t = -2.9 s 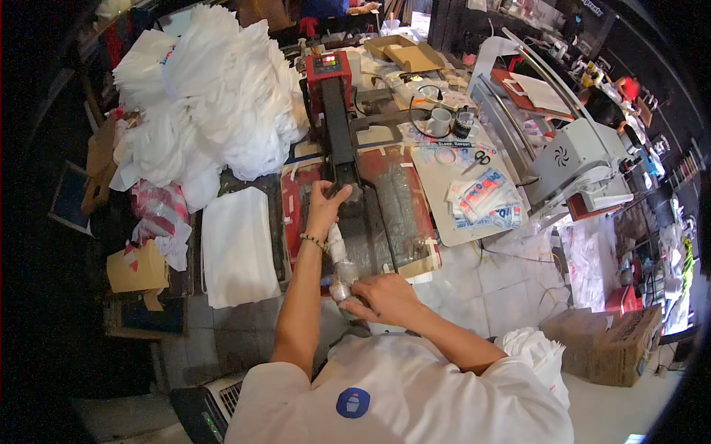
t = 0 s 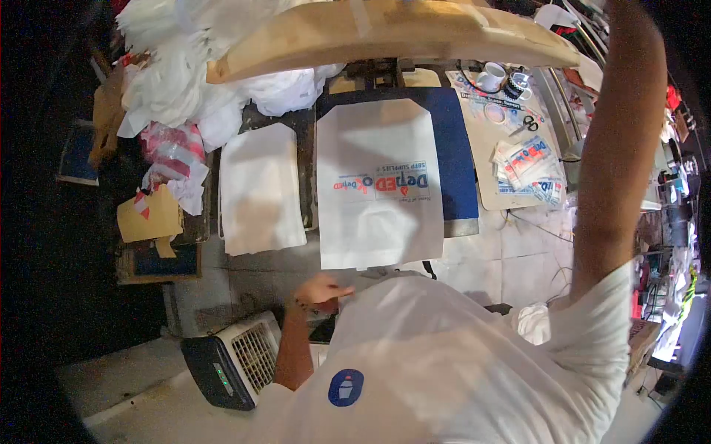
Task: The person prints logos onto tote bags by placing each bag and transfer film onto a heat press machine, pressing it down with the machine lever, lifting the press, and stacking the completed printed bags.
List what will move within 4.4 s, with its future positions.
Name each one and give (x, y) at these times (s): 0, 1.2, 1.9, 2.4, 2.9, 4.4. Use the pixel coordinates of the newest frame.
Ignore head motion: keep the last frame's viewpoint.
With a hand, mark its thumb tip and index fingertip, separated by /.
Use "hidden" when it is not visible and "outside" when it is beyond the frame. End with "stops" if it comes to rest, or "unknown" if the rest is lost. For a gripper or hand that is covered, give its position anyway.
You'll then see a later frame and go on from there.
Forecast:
white tote bag: (378, 183) (380, 187) (461, 202) (554, 387) (524, 373) (538, 358)
clear logo transfer film: (380, 185) (387, 201) hidden hidden hidden hidden

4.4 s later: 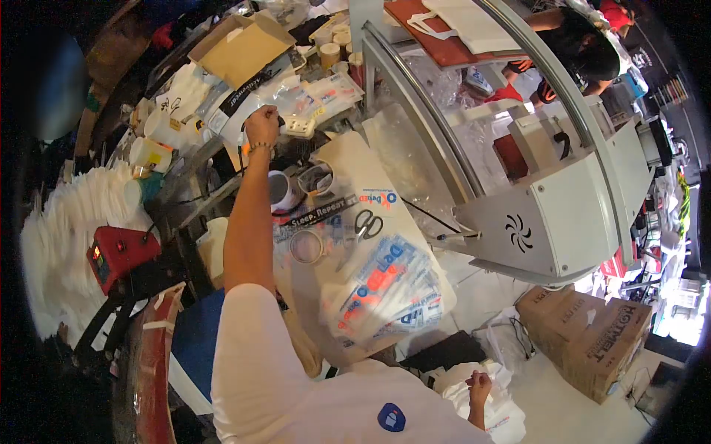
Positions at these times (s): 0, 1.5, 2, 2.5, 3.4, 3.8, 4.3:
white tote bag: (189, 388) (189, 388) (189, 388) (186, 381) outside outside (247, 383)
clear logo transfer film: hidden hidden (364, 328) (358, 308) (405, 317) (412, 393) outside
left hand: (275, 110)/(275, 108) (335, 311)/(337, 300) outside/(322, 443) (188, 385)/(185, 383) outside outside (211, 389)/(202, 383)
right hand: (477, 368)/(474, 376) (444, 362)/(448, 362) (372, 340)/(361, 334) (381, 324)/(375, 315) (419, 326)/(431, 310) (424, 403)/(434, 392) outside

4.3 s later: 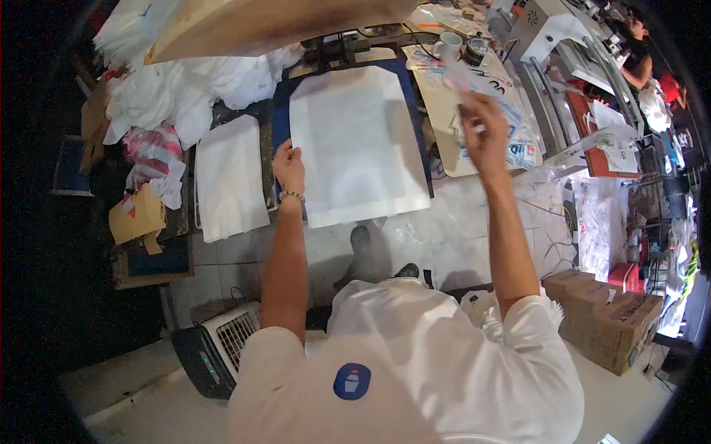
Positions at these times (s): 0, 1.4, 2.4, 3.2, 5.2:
heat press upper platen with lever: (278, 24) (331, 122) (380, 136) (367, 139) hidden
white tote bag: (358, 147) (341, 164) stops
clear logo transfer film: (480, 94) (343, 144) stops
right hand: (465, 112)/(461, 92) (391, 211)/(398, 210) (541, 324)/(545, 329) (541, 340)/(546, 349) unknown

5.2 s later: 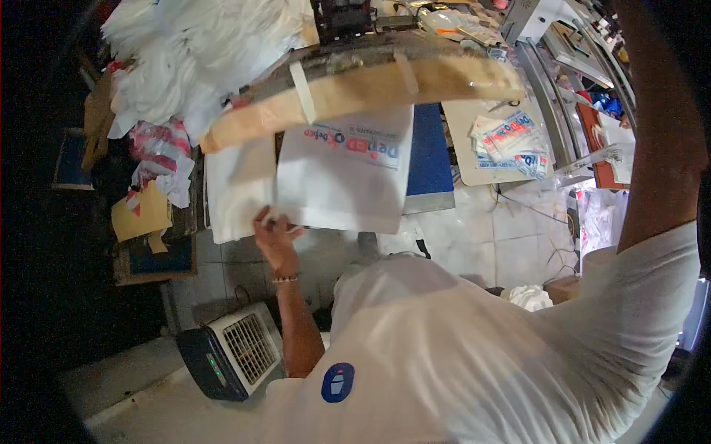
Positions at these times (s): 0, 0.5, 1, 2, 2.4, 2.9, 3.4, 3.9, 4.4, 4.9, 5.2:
white tote bag: (344, 166) (344, 166) (344, 166) (372, 151) (372, 154) (371, 154) (373, 149) (375, 155) (586, 276) (537, 365) (531, 360)
clear logo transfer film: (351, 144) (351, 144) (351, 144) (351, 144) (351, 144) (373, 147) (374, 152) (390, 292) hidden hidden hidden

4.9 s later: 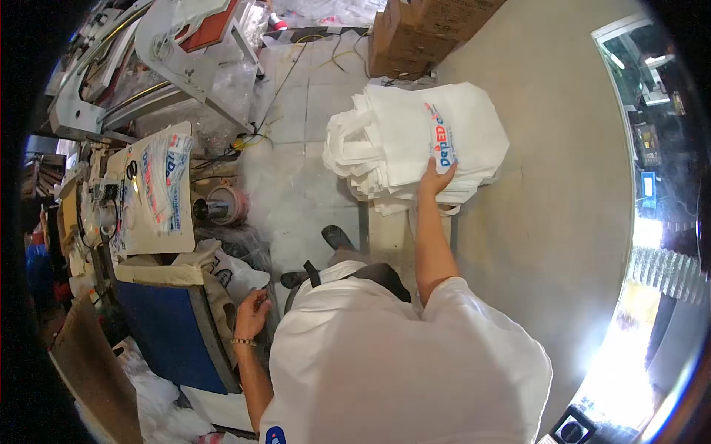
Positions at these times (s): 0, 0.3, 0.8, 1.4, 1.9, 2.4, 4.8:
white tote bag: (435, 133) (428, 139) (320, 188) stops
white tote bag: (217, 408) (217, 408) (217, 408) (235, 397) (203, 429) (185, 419) (179, 333)
clear logo transfer film: (161, 183) (161, 183) (161, 183) (159, 187) (155, 200) (149, 185) (172, 331)
left hand: (268, 300)/(264, 290) (264, 316)/(259, 306) (209, 402)/(214, 405) (239, 423)/(242, 428) outside outside unknown
right hand: (431, 154)/(456, 158) (421, 160)/(456, 164) (184, 207)/(178, 198) (170, 186)/(153, 191) (174, 207)/(152, 205) (163, 195)/(160, 195) unknown

